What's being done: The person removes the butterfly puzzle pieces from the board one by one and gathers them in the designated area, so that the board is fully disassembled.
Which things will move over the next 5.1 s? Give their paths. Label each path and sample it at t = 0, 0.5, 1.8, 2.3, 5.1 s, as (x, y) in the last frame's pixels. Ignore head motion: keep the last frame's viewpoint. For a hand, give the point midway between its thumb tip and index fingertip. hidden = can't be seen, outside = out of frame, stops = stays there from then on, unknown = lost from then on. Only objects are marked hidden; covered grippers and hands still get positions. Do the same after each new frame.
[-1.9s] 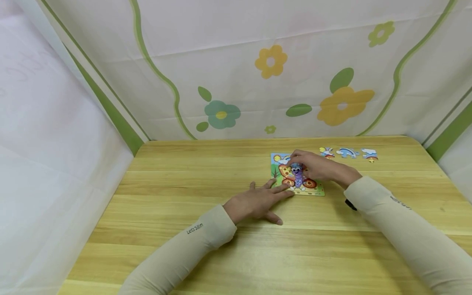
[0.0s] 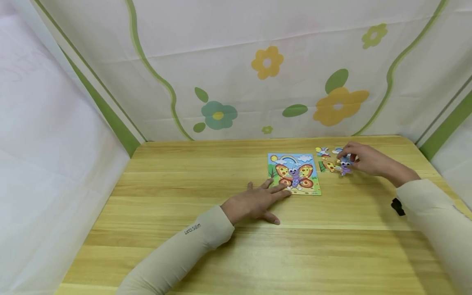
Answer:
right hand: (346, 162) (350, 164) (346, 161) (315, 165) (304, 172)

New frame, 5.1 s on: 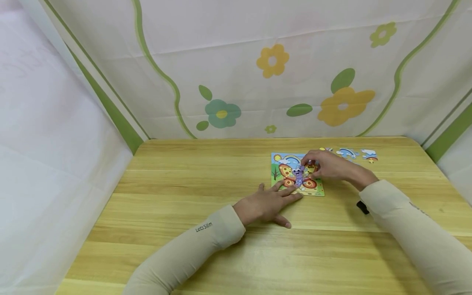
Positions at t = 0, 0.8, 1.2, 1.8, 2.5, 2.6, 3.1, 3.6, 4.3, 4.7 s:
yellow upper wing puzzle piece: (310, 170) (344, 165) (365, 165) (375, 168) stops
right hand: (307, 172) (341, 168) (362, 168) (375, 169) (374, 169) (374, 169) (374, 168) (335, 160) (291, 171) (283, 180)

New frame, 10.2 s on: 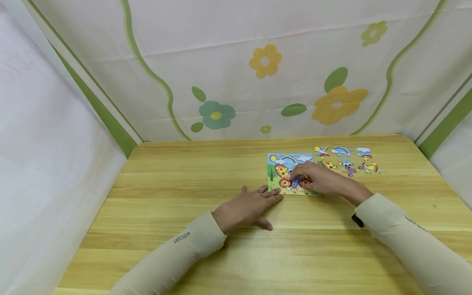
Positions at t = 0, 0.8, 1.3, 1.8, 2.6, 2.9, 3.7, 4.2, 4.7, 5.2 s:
purple butterfly lower body puzzle piece: (295, 184) (294, 185) (295, 185) (293, 184) (318, 178) (341, 179) (355, 184) hidden hidden hidden
right hand: (298, 184) (298, 185) (298, 184) (295, 183) (320, 176) (344, 177) (358, 182) (334, 178) (307, 182) (306, 185)

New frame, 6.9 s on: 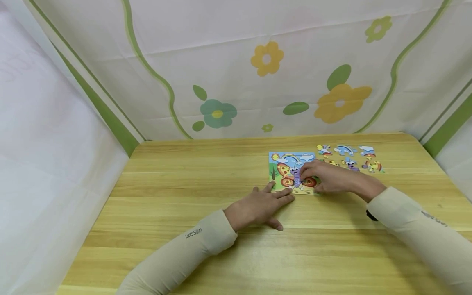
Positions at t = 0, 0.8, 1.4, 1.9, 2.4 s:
red lower wing corner puzzle piece: (311, 183) (317, 180) (364, 180) (379, 183) hidden
right hand: (308, 188) (319, 185) (364, 186) (379, 189) unknown

